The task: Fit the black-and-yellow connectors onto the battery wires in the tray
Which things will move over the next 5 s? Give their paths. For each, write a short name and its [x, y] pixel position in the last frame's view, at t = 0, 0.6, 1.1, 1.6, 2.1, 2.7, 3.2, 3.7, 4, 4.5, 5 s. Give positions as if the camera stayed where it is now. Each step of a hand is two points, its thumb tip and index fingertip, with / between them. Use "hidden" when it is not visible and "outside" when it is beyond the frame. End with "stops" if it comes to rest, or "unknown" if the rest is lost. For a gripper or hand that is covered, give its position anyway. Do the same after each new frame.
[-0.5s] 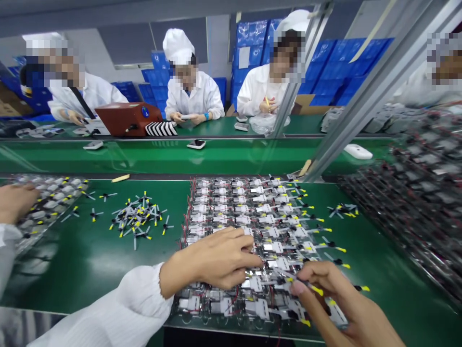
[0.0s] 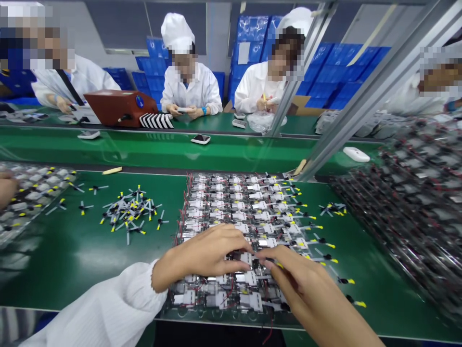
black-and-yellow connector: [270, 260] [263, 258] [265, 258] [263, 258] [264, 258] [260, 257] [258, 255] hidden hidden hidden hidden
black-and-yellow connector: hidden hidden hidden hidden hidden hidden hidden hidden [154, 223] [190, 220] [256, 235]
left hand: [251, 269]/[251, 255] [251, 269]/[250, 256] [250, 270]/[249, 257] [251, 270]/[249, 256] [252, 269]/[250, 256] [252, 267]/[250, 256] [255, 270]/[250, 255] [154, 221]/[168, 215] [146, 224]/[162, 225] [193, 227]/[197, 221] [251, 230]/[254, 223]
right hand: [270, 261]/[257, 260] [259, 257]/[252, 261] [263, 257]/[259, 267] [263, 258]/[259, 266] [262, 256]/[257, 265] [262, 256]/[255, 261] [262, 255]/[252, 262] [288, 270]/[277, 258] [287, 270]/[274, 257] [289, 262]/[274, 250] [267, 240]/[260, 246]

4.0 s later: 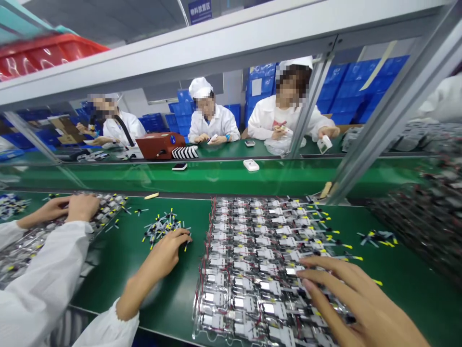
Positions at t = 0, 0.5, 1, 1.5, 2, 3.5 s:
black-and-yellow connector: [186, 241] [217, 239] [282, 258] [303, 256] [290, 259] [286, 261]
left hand: [180, 241]/[192, 243] [222, 245]/[224, 240] [276, 252]/[279, 245] [263, 262]/[275, 271] [279, 273]/[277, 260] [271, 270]/[279, 259]
right hand: [313, 292]/[300, 281] [315, 284]/[299, 272] [292, 262]/[287, 270] [300, 255]/[295, 258] [286, 259]/[280, 263] [285, 262]/[278, 264]

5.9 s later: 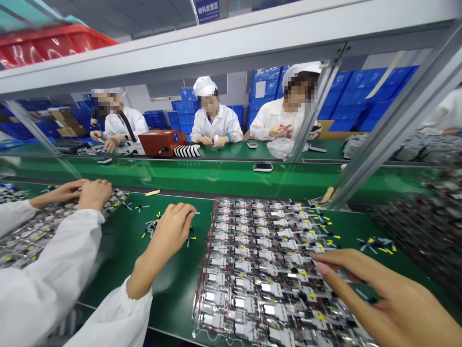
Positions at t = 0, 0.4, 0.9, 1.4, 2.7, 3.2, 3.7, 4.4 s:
black-and-yellow connector: [192, 212] [287, 229] [283, 229] [295, 252] [283, 249] stops
left hand: [192, 214]/[195, 217] [286, 225]/[285, 230] [276, 230]/[278, 225] [259, 250]/[272, 257] [274, 259]/[275, 244] [274, 259]/[273, 244] [275, 260]/[274, 244] [275, 265]/[271, 251]
right hand: [321, 273]/[311, 262] [304, 252]/[300, 230] [292, 233]/[284, 234] [292, 249]/[287, 252] [280, 250]/[276, 253] [279, 249]/[276, 254] [278, 250]/[275, 255] [286, 250]/[279, 243]

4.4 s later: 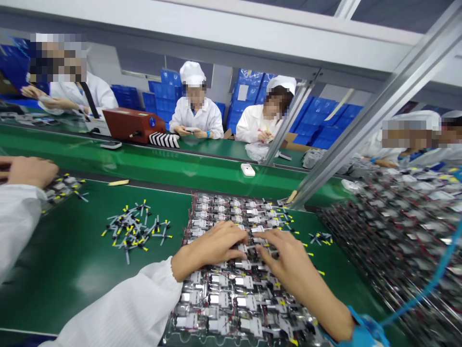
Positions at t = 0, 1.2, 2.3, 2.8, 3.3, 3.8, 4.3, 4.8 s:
black-and-yellow connector: hidden [240, 226] [265, 231] [261, 230] [254, 234] stops
left hand: [249, 260]/[246, 247] [234, 221]/[233, 223] [234, 233]/[247, 239] [241, 239]/[247, 238] [246, 243]/[247, 234] stops
right hand: [260, 246]/[253, 239] [253, 235]/[247, 223] [272, 234]/[257, 231] [257, 232]/[257, 234] [251, 236]/[249, 238] stops

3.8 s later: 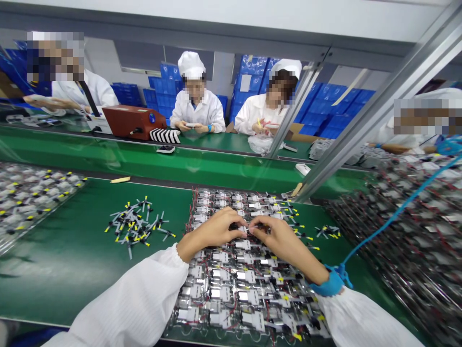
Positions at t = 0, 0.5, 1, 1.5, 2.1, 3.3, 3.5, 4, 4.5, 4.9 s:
black-and-yellow connector: [255, 227] [255, 227] [254, 228] [255, 229] [262, 235] [262, 235] hidden hidden hidden hidden
black-and-yellow connector: hidden hidden hidden hidden hidden [252, 221] [264, 211] [255, 212] [263, 214] [254, 214]
left hand: [247, 238]/[248, 229] [247, 237]/[247, 229] [247, 238]/[247, 231] [247, 237]/[248, 231] [222, 224]/[224, 215] [246, 221]/[244, 223] [260, 213]/[259, 214] [251, 222]/[251, 217] [232, 220]/[245, 224] [244, 222]/[245, 221]
right hand: [251, 228]/[250, 231] [252, 229]/[249, 232] [251, 229]/[250, 233] [250, 230]/[248, 233] [291, 228]/[284, 227] [325, 235]/[334, 235] [271, 214]/[264, 204] [256, 215]/[249, 208] [260, 216]/[256, 219] [252, 216]/[246, 217]

